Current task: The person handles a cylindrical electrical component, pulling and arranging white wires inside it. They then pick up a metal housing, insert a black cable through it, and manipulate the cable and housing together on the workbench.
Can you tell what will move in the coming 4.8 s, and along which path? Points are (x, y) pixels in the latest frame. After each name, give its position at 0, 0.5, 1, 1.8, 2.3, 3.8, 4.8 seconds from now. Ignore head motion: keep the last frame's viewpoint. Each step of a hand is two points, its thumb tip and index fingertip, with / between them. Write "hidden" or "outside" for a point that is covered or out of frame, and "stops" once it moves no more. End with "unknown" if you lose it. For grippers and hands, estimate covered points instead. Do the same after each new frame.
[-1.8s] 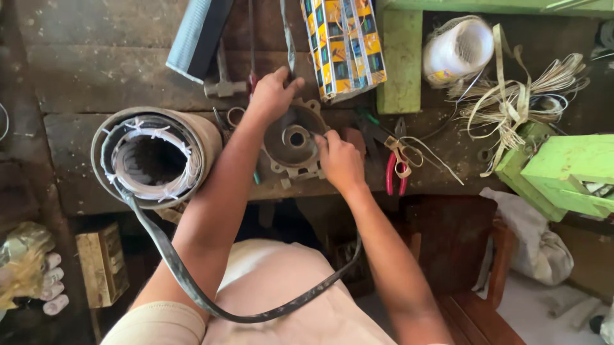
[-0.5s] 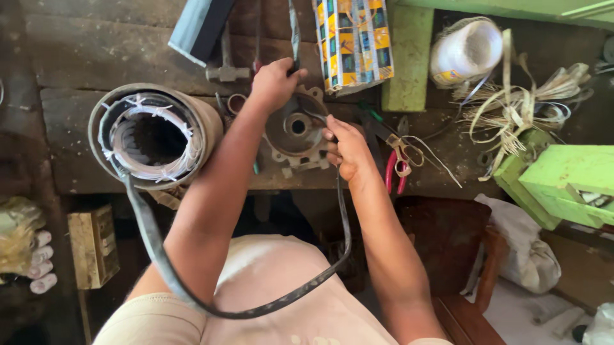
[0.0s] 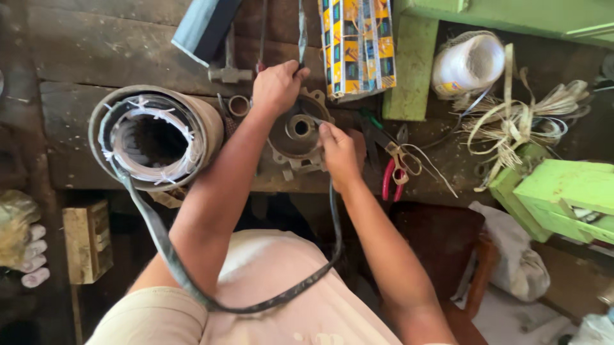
cylindrical motor stator with white windings: (152, 138) (152, 138) (152, 138) (152, 138) (152, 138) (152, 138) (178, 130)
round metal end housing: (300, 129) (303, 147) (310, 126) (303, 122) (305, 126) (265, 139) (265, 139)
long black cable: (264, 306) (290, 309) (289, 334) (323, 300) (294, 306) (184, 262) (184, 262)
orange-brown rag: (168, 197) (168, 197) (168, 197) (168, 197) (168, 197) (168, 197) (94, 100)
left hand: (310, 67)/(295, 75) (310, 74)/(301, 82) (314, 89)/(319, 72) (300, 177)/(304, 160) (212, 244)/(221, 229) (193, 191)/(186, 183) (106, 102)/(130, 110)
right hand: (327, 125)/(318, 125) (342, 117)/(346, 106) (329, 54)/(317, 55) (346, 48)/(332, 49) (357, 63)/(349, 59) (304, 180)/(307, 170) (198, 154)/(197, 123)

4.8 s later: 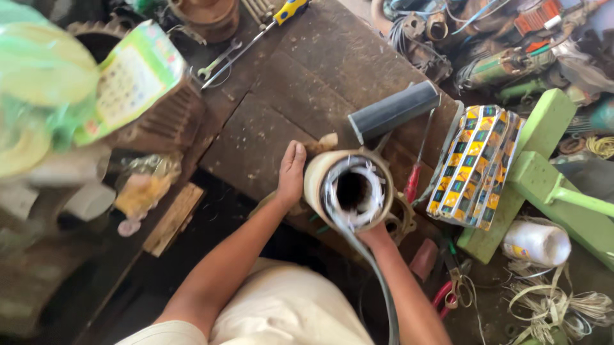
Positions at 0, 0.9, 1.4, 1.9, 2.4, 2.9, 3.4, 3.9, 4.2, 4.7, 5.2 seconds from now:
cylindrical motor stator with white windings: (347, 189) (275, 82) (288, 106) stops
round metal end housing: (399, 218) (399, 218) (399, 218) (384, 225) (370, 217) (323, 186) (328, 200) (328, 200) (328, 200) (339, 193) (325, 187)
long black cable: (389, 302) (389, 302) (389, 302) (389, 302) (280, 304) (206, 259) (208, 245) (223, 217) (385, 213) (298, 258) (307, 268)
orange-brown rag: (321, 145) (196, 128) (214, 117) (214, 117) (214, 117) (214, 117) (214, 117) (214, 117) hidden hidden hidden
left hand: (302, 140)/(309, 152) (240, 61)/(236, 54) (320, 212)/(341, 195) (339, 221)/(332, 215) (275, 279)/(278, 287) (202, 207)/(209, 217) (216, 248)/(206, 240) (225, 232)/(229, 226) (357, 136)/(355, 128) (318, 158)/(297, 160) (305, 146)/(293, 154)
right hand: (330, 206)/(339, 183) (353, 181)/(361, 159) (372, 257)/(393, 240) (374, 258)/(383, 239) (348, 245)/(354, 232) (378, 184)/(378, 179) (401, 126)/(387, 139) (398, 185)/(386, 194) (388, 186)/(379, 193) (393, 184)/(388, 200) (399, 193)/(381, 214)

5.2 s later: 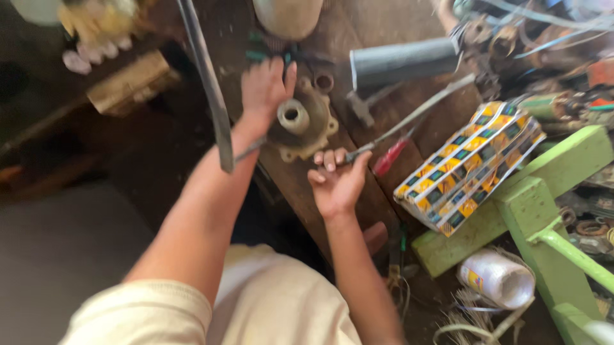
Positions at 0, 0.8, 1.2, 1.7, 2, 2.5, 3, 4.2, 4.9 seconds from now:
round metal end housing: (299, 121) (295, 132) (310, 136) (259, 115) (248, 109) (288, 140) (297, 149) (297, 149) (301, 140)
long black cable: (227, 168) (328, 228) (346, 217) (317, 193) (311, 191) (338, 232) (253, 134) (237, 143) (327, 204)
left hand: (294, 64)/(280, 70) (306, 79)/(289, 86) (318, 89)/(301, 86) (270, 59)/(250, 61) (245, 45)/(230, 60) (302, 84)/(286, 95) (264, 161)/(271, 140) (261, 155)/(251, 137) (298, 131)/(288, 123)
right hand: (370, 150)/(340, 163) (405, 259)/(377, 280) (366, 239)/(382, 228) (259, 163)/(274, 165) (248, 167)/(267, 168) (290, 200)/(294, 206) (305, 199)/(311, 204) (297, 192)/(304, 200) (274, 179)/(282, 185)

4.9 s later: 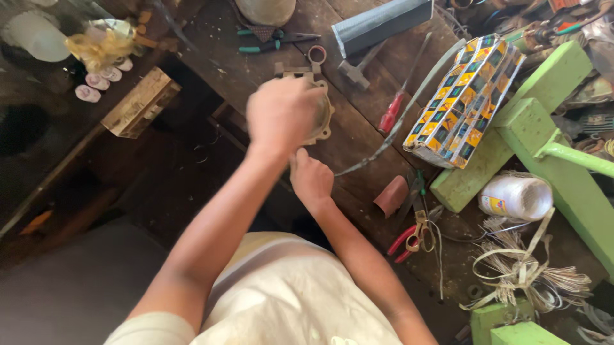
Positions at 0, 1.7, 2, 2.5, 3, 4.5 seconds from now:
cylindrical motor stator with white windings: (265, 10) (265, 10) (265, 10) (265, 10) (265, 10) outside
round metal end housing: (312, 110) hidden (279, 82) (279, 82) (288, 119) (312, 83)
long black cable: (345, 171) (323, 206) (324, 201) (339, 162) (349, 178) (292, 163)
right hand: (291, 160)/(299, 164) (339, 240)/(345, 243) (333, 224)/(341, 224) (329, 207)/(317, 200) (304, 123)/(276, 100) (348, 78)/(304, 33)

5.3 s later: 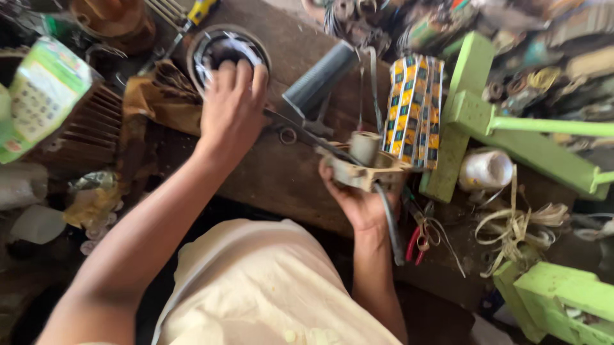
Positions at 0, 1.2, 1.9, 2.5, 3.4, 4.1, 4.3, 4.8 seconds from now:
cylindrical motor stator with white windings: (228, 65) (230, 91) (230, 91) (230, 91) (230, 91) (230, 91) (233, 71) (246, 61)
round metal end housing: (363, 165) (296, 208) (340, 218) (313, 235) (334, 116) (316, 81) (303, 97) (339, 58)
long black cable: (391, 225) (258, 166) (295, 284) (297, 287) (294, 227) (252, 213) (223, 203) (270, 204)
left hand: (276, 107)/(262, 72) (308, 233)/(283, 228) (272, 256)/(261, 242) (302, 312)/(290, 300) (295, 262)/(280, 258) (230, 249)/(219, 236) (222, 130)/(222, 90) (286, 92)/(260, 81)
right hand: (397, 160)/(352, 142) (337, 242)/(321, 235) (391, 238)/(336, 197) (364, 279)/(352, 222) (379, 125)/(335, 107) (345, 78)/(329, 51) (341, 91)/(318, 65) (383, 48)/(358, 29)

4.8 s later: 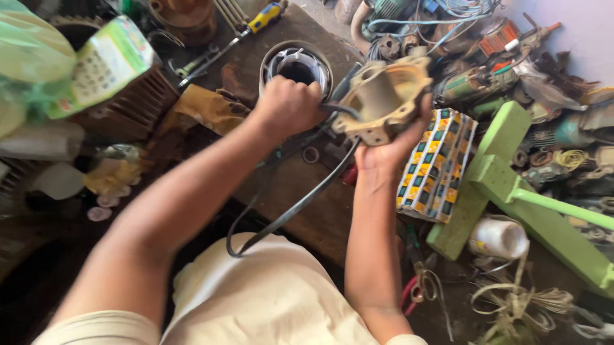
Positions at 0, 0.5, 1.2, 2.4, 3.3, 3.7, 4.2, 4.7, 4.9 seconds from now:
cylindrical motor stator with white windings: (296, 79) (280, 107) stops
round metal end housing: (384, 99) (388, 133) (369, 149) (325, 56) (305, 75) (313, 78) (300, 75) (298, 79) (295, 79)
long black cable: (283, 218) (364, 174) (330, 198) (290, 178) (359, 189) (375, 196) (312, 218) stops
left hand: (325, 116)/(305, 101) (364, 191)/(362, 196) (335, 229)/(322, 201) (282, 215)/(275, 205) (352, 232)/(347, 218) (363, 222)/(361, 211) (260, 57)/(237, 45) (262, 35)/(262, 28) (260, 38)/(264, 29)
right hand: (431, 102)/(410, 79) (434, 147)/(403, 113) (406, 160)/(389, 139) (306, 67)/(348, 31) (299, 114)/(309, 45) (302, 118)/(313, 58) (292, 117)/(296, 50) (290, 121)/(281, 58) (282, 120)/(281, 59)

